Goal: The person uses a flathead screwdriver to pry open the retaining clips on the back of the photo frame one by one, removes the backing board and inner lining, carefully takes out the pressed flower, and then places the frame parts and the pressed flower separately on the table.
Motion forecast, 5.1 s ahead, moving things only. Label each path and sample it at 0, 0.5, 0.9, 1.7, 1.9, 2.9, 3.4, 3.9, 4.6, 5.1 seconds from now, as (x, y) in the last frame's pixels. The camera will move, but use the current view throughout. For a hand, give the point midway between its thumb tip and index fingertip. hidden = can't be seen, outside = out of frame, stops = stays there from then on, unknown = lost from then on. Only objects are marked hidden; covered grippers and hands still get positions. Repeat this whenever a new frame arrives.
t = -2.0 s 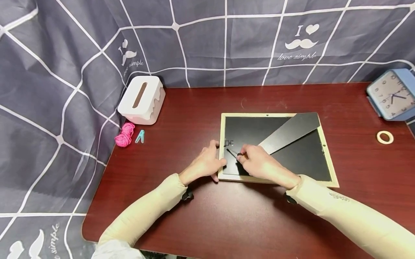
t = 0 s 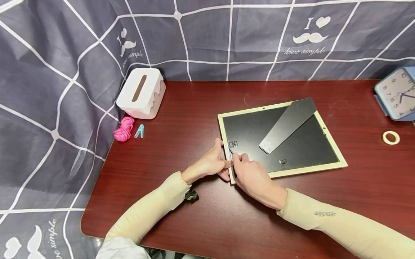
light wooden photo frame: (279, 141) (279, 141) (279, 141) (279, 141) (279, 141) (275, 146) (264, 154) (262, 165) (249, 157) (245, 153)
black backing board with stand: (279, 140) (279, 140) (279, 140) (279, 140) (279, 140) (275, 145) (264, 154) (262, 165) (249, 157) (245, 152)
yellow-handled flathead screwdriver: (236, 159) (238, 159) (235, 158) (237, 160) (251, 159) hidden hidden (335, 185) stops
left hand: (232, 156) (232, 155) (232, 155) (231, 155) (226, 135) (226, 127) (219, 149) (217, 165) (210, 168) (208, 168)
right hand: (240, 167) (243, 163) (241, 166) (242, 165) (254, 163) unknown

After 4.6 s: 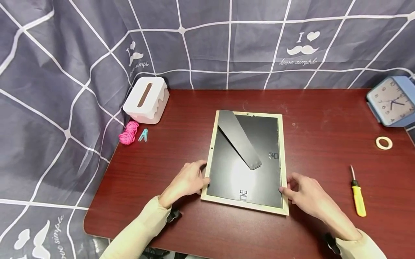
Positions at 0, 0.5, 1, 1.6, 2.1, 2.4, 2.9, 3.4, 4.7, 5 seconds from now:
black backing board with stand: (247, 158) (243, 154) (243, 153) (243, 153) (243, 153) (243, 153) (243, 151) (245, 151) (245, 150) (248, 149)
right hand: (283, 188) (282, 180) (281, 178) (281, 179) (275, 168) (260, 166) (255, 166) (257, 161) (279, 179) (285, 178)

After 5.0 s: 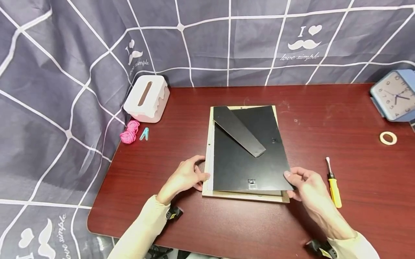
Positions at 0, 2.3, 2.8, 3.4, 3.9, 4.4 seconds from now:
black backing board with stand: (249, 147) hidden hidden (336, 118) stops

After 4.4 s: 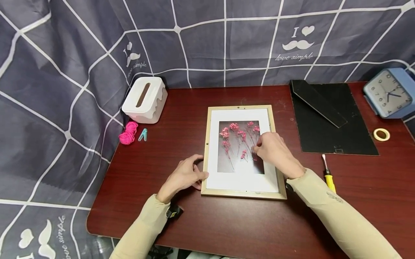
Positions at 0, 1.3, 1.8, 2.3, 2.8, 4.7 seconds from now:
yellow-handled flathead screwdriver: (329, 178) (329, 178) (329, 178) (329, 178) (337, 175) (372, 158)
large branched pink flower sprig: (250, 137) (277, 119) (289, 146) (299, 161) (317, 163) (340, 174)
right hand: (259, 152) (278, 125) (294, 153) (306, 170) (326, 172) (352, 180)

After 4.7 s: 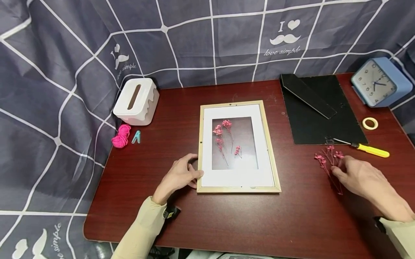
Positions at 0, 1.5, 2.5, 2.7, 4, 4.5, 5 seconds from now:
small pink flower sprig: (228, 127) (228, 127) (226, 125) (230, 123) (304, 150) (308, 153) (307, 152)
right hand: (343, 170) (237, 140) (236, 140) (240, 139) (312, 171) (317, 174) (317, 170)

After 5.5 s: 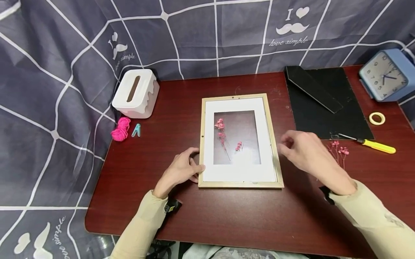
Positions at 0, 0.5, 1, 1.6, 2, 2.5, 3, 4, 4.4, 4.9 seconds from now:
small pink flower sprig: (220, 125) (220, 125) (220, 125) (219, 125) (222, 120) (242, 120) (277, 135) (299, 148) (300, 148) hidden
right hand: (282, 145) (239, 141) (232, 142) (232, 139) (238, 135) (256, 139) (289, 156) (312, 169) (312, 167) (277, 154)

